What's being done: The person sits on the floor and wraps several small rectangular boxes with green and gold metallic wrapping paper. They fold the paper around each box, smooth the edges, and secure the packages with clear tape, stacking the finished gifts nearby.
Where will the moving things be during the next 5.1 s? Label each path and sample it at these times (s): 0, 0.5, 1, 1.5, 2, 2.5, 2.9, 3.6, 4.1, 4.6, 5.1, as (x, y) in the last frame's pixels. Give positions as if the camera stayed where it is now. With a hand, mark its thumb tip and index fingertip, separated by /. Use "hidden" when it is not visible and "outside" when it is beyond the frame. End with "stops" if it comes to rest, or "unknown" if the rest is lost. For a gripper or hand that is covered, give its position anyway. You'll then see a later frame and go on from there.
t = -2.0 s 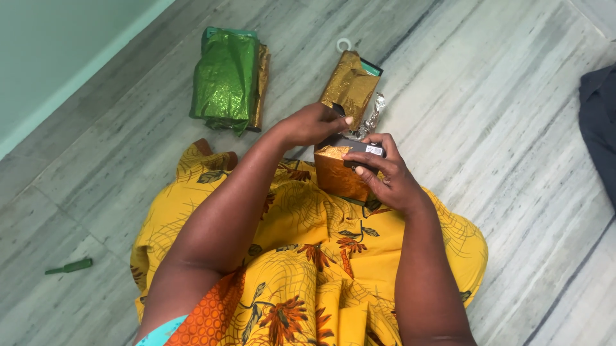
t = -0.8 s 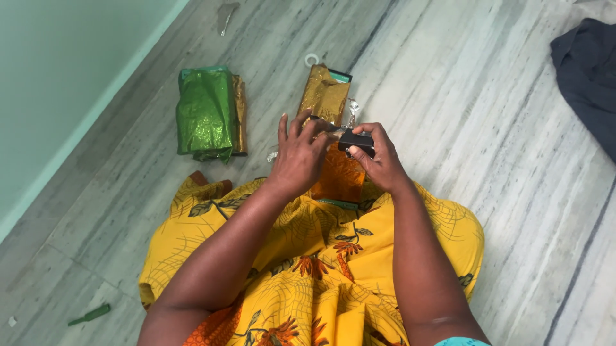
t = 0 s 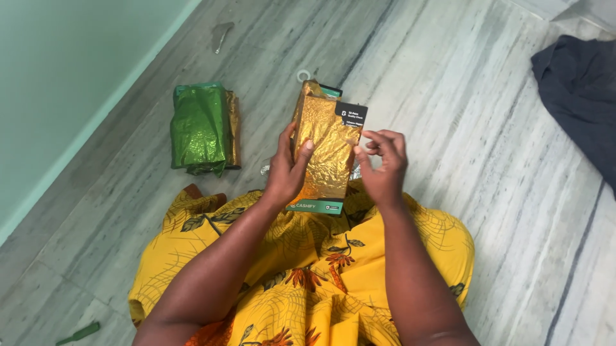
box wrapped in smooth gold foil: (325, 156) (329, 154) (322, 154) (319, 160) (327, 185) (347, 192) (349, 186) (340, 180) (331, 165) (336, 175) (341, 184)
strip of clear tape: hidden (351, 144) (366, 144) (383, 143) (390, 161) (366, 161) (388, 152) (429, 127) (391, 143) (369, 147) (363, 150)
left hand: (311, 142)/(292, 122) (324, 151)/(298, 119) (299, 136)/(292, 121) (290, 134)/(301, 130) (311, 152)/(321, 144) (336, 197)/(324, 139) (349, 190)/(329, 132) (334, 184)/(319, 131) (325, 168)/(302, 116) (337, 182)/(323, 123) (341, 189)/(334, 129)
right hand: (357, 149)/(363, 132) (351, 151)/(354, 146) (375, 148)/(377, 145) (408, 149)/(406, 143) (411, 155)/(407, 151) (386, 156)/(385, 152) (413, 151)/(412, 147) (469, 136)/(471, 133) (417, 146)/(419, 143) (372, 153)/(373, 149) (354, 155)/(365, 139)

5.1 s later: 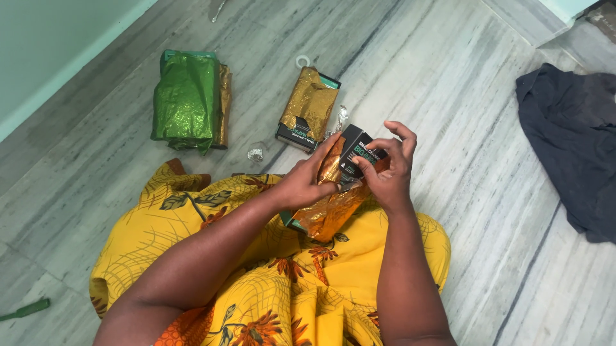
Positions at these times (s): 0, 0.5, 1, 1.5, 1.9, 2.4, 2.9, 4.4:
box wrapped in smooth gold foil: (337, 185) (329, 196) (322, 166) (319, 177) (322, 193) (300, 200) (340, 172) (188, 94)
strip of clear tape: (364, 154) (346, 175) (349, 153) (345, 167) (345, 183) hidden hidden hidden
left hand: (337, 190)/(337, 129) (349, 185)/(324, 153) (317, 138)/(304, 120) (308, 142)/(307, 125) (307, 149)/(318, 148) (325, 167)/(337, 175) (289, 114)/(300, 115) (180, 102)/(166, 89)
right hand: (354, 158)/(368, 143) (339, 170)/(361, 145) (392, 156)/(372, 144) (375, 168)/(372, 165) (370, 167)/(367, 164) (335, 178)/(348, 147) (334, 169)/(356, 151) (407, 137)/(401, 129)

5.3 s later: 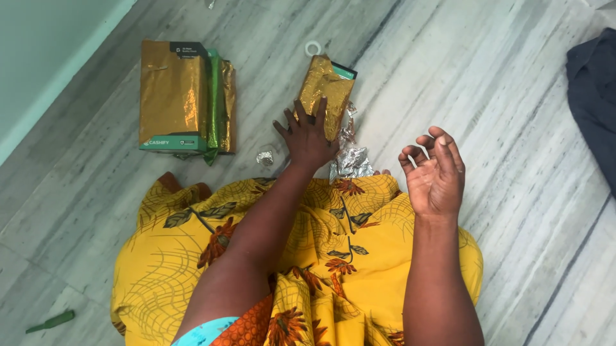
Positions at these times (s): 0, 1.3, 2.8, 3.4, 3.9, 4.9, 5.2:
box wrapped in crinkled gold foil: (324, 98) (350, 165) (333, 181) (321, 183) (327, 189) (340, 181) (349, 172)
left hand: (339, 143)/(321, 95) (328, 170)/(321, 131) (314, 138)/(311, 106) (296, 143)/(300, 134) (306, 146)/(309, 138) (311, 160)/(304, 161) (306, 174)/(301, 178)
right hand: (442, 139)/(435, 131) (348, 174)/(361, 146) (334, 173)/(350, 141) (339, 158)/(346, 140) (346, 150)/(358, 130) (359, 143)/(371, 139) (373, 139)/(385, 135)

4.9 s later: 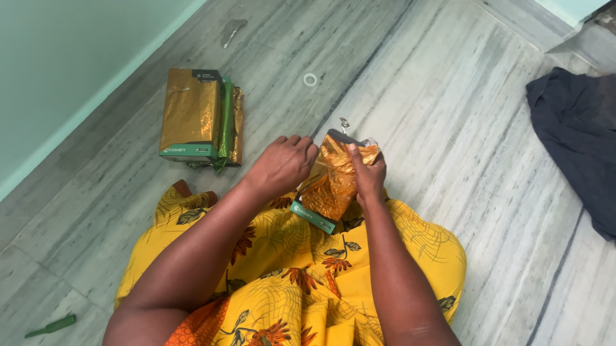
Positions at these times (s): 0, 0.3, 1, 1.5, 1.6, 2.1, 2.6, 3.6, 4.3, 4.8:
box wrapped in crinkled gold foil: (336, 181) (344, 173) (362, 164) (341, 171) (337, 174) (332, 184) (335, 184) (350, 172) (328, 177) (334, 184)
strip of clear tape: (321, 162) (323, 170) (332, 175) (323, 170) (322, 169) (313, 164) (313, 174) (315, 169) (326, 182) (341, 183)
left hand: (311, 153)/(305, 156) (307, 164)/(302, 170) (312, 175)/(310, 176) (306, 151)/(303, 148) (304, 151)/(301, 147) (300, 146)/(297, 146) (303, 156)/(299, 154) (322, 139)/(325, 126) (330, 163)/(321, 144) (343, 167)/(324, 142)
right hand: (352, 147)/(362, 146) (363, 142)/(373, 143) (382, 138)/(390, 136) (341, 158)/(359, 143) (338, 166)/(354, 145) (327, 176)/(346, 150) (329, 184)/(345, 152) (363, 154)/(375, 135) (329, 173)/(336, 138) (349, 178)/(338, 153)

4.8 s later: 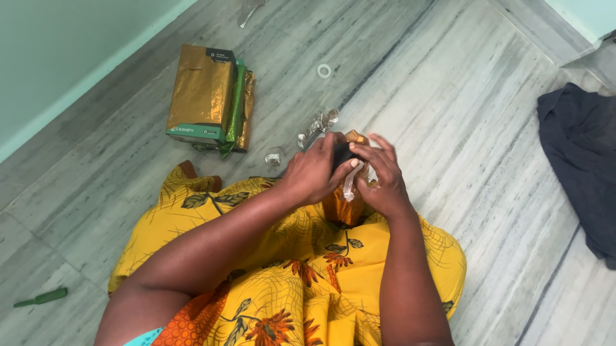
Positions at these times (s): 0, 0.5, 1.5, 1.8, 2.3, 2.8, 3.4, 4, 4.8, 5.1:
strip of clear tape: (351, 179) (357, 155) (348, 169) (339, 177) (348, 160) (346, 161) (361, 171) (364, 169) (374, 166) (372, 165)
left hand: (356, 163)/(340, 135) (332, 166)/(332, 149) (323, 157)/(330, 151) (326, 162)/(332, 153) (332, 168)/(337, 150) (340, 169)/(345, 148) (334, 168)/(339, 149) (340, 168)/(343, 150) (345, 158)/(346, 160) (348, 159)/(349, 162)
right hand: (360, 175)/(352, 148) (346, 188)/(364, 147) (355, 189)/(357, 152) (355, 189)/(353, 156) (333, 185)/(364, 145) (348, 171)/(361, 141) (371, 174)/(375, 167) (383, 171)/(386, 167) stops

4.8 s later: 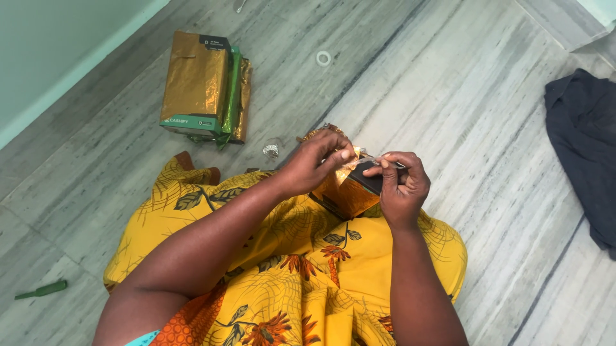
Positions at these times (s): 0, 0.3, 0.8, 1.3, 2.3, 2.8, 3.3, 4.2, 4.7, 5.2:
box wrapped in crinkled gold foil: (348, 185) (350, 186) (349, 188) (347, 187) (348, 188) (350, 190) (347, 187) (312, 89) (355, 120) (330, 151)
strip of clear tape: (377, 160) (375, 159) (371, 168) (370, 165) (363, 181) (367, 183) hidden hidden hidden hidden
left hand: (347, 152)/(348, 153) (350, 152)/(351, 155) (350, 167)/(350, 164) (351, 168)/(347, 165) (328, 167)/(343, 169) (330, 170)/(346, 170) (326, 159)/(342, 160) (295, 94)/(273, 65) (324, 147)/(321, 108) (302, 170)/(309, 128)
right hand: (384, 161)/(388, 157) (385, 162)/(388, 158) (379, 165)/(381, 160) (378, 168)/(381, 162) (389, 198)/(373, 187) (402, 200)/(376, 189) (366, 205)/(389, 154) (387, 140)/(392, 129) (359, 132)/(377, 103) (331, 169)/(341, 141)

